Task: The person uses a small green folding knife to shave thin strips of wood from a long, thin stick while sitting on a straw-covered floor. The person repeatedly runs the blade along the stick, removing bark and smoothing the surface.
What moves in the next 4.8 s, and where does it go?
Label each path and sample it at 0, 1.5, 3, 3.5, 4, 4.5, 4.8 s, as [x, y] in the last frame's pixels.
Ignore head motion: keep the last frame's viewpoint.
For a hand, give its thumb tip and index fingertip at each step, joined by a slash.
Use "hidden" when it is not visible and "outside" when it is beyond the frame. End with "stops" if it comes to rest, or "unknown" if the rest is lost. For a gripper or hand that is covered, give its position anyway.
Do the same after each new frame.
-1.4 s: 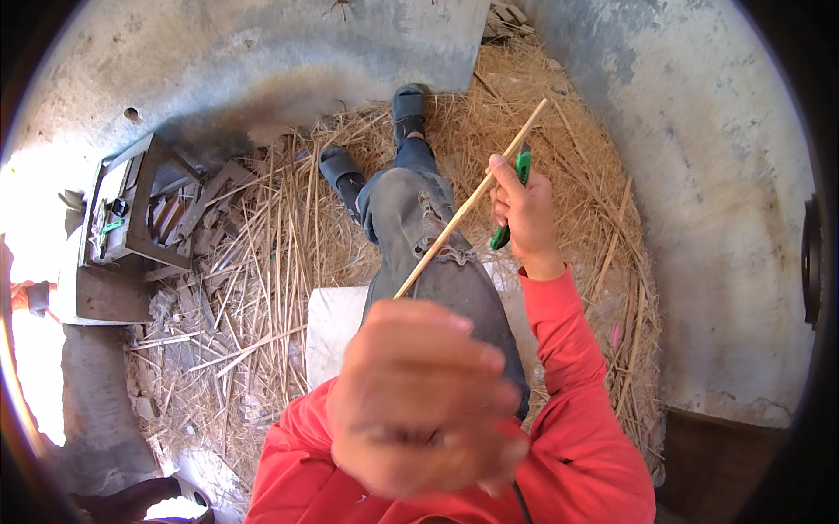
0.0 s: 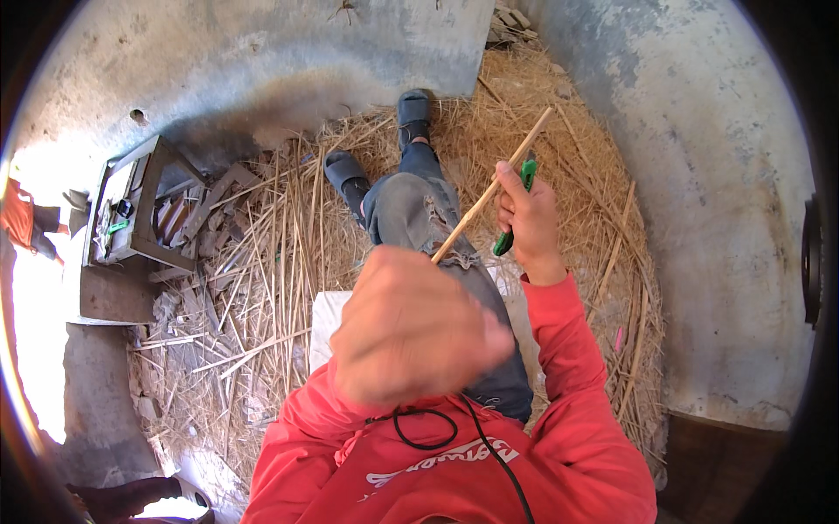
long thin wooden stick: [469, 216] [456, 212] [455, 221] [440, 215] [405, 203] [431, 223] [436, 219]
small green knife: [518, 204] hidden [486, 203] [514, 195] [474, 224] [495, 166] [479, 180]
left hand: [511, 334]/[495, 347] [437, 254]/[441, 222] [431, 261]/[436, 237] [421, 254]/[426, 225] [394, 242]/[396, 213] [413, 260]/[414, 236] [418, 264]/[416, 245]
right hand: [503, 166]/[497, 182] [534, 157]/[523, 175] [490, 197]/[494, 228] [484, 197]/[496, 212] [455, 250]/[473, 252] [478, 178]/[485, 188] [470, 188]/[479, 200]

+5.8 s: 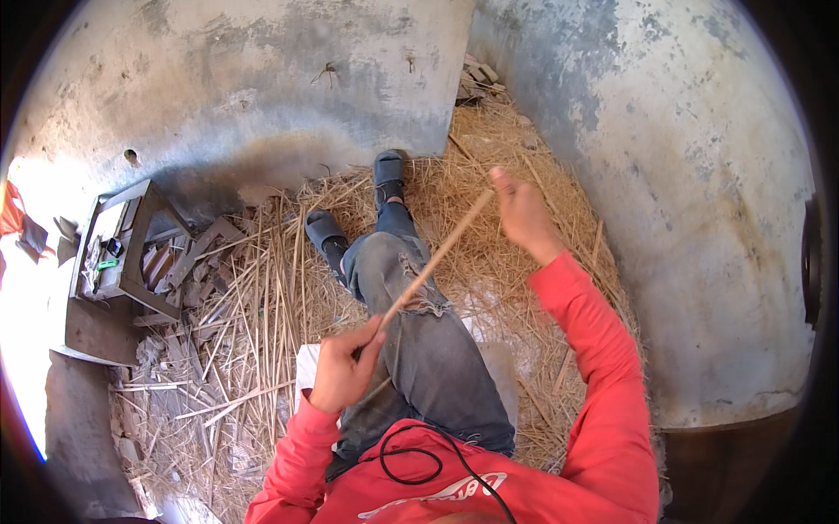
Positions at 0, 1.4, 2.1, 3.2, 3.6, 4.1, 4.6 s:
long thin wooden stick: [417, 283] [399, 288] [399, 293] [388, 285] [392, 285] [453, 267] [500, 228]
small green knife: hidden [428, 281] [467, 207] [420, 269] [468, 246] [548, 206] [700, 142]
left hand: [379, 333]/[377, 316] [372, 332]/[381, 326] [371, 342]/[381, 335] [373, 325]/[384, 317] [350, 349]/[366, 348] [369, 363]/[390, 353] [301, 355]/[315, 363]
right hand: [482, 183]/[486, 207] [420, 272]/[440, 281] [452, 217]/[457, 239] [411, 266]/[431, 266] [533, 167]/[526, 195] [521, 172]/[502, 197] [707, 90]/[670, 88]

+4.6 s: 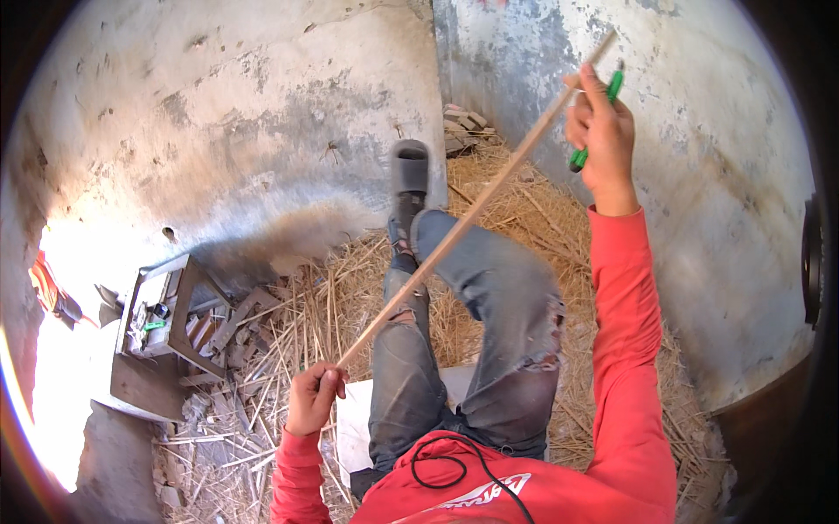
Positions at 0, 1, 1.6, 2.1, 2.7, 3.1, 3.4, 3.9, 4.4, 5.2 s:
long thin wooden stick: [452, 237] [427, 233] [413, 220] [407, 238] [411, 249] [411, 252] [415, 251] [415, 255] [409, 250] [421, 247]
small green knife: [599, 118] [517, 242] [462, 176] [428, 208] [441, 202] [446, 215] [463, 187] [461, 188] [513, 283] [556, 383]
left hand: [335, 369]/[347, 377] [431, 259]/[436, 224] [421, 218]/[422, 206] [411, 239]/[411, 232] [412, 252]/[414, 244] [413, 258]/[415, 250] [413, 260]/[417, 252] [414, 267]/[412, 259] [407, 266]/[406, 254] [421, 261]/[417, 250]
right hand: [585, 73]/[562, 88] [517, 238]/[512, 226] [449, 179]/[454, 174] [420, 209]/[432, 219] [433, 202]/[446, 211] [441, 207]/[455, 214] [456, 186]/[466, 199] [454, 190]/[464, 206] [540, 145]/[545, 169] [548, 383]/[553, 384]

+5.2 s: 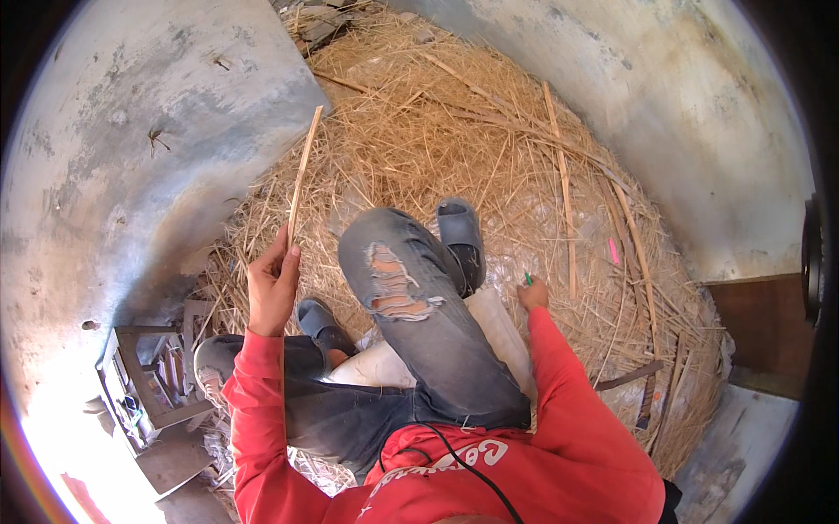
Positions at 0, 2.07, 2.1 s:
right hand: [519, 284]/[525, 281] [523, 253]/[519, 255] [522, 254]/[519, 255]

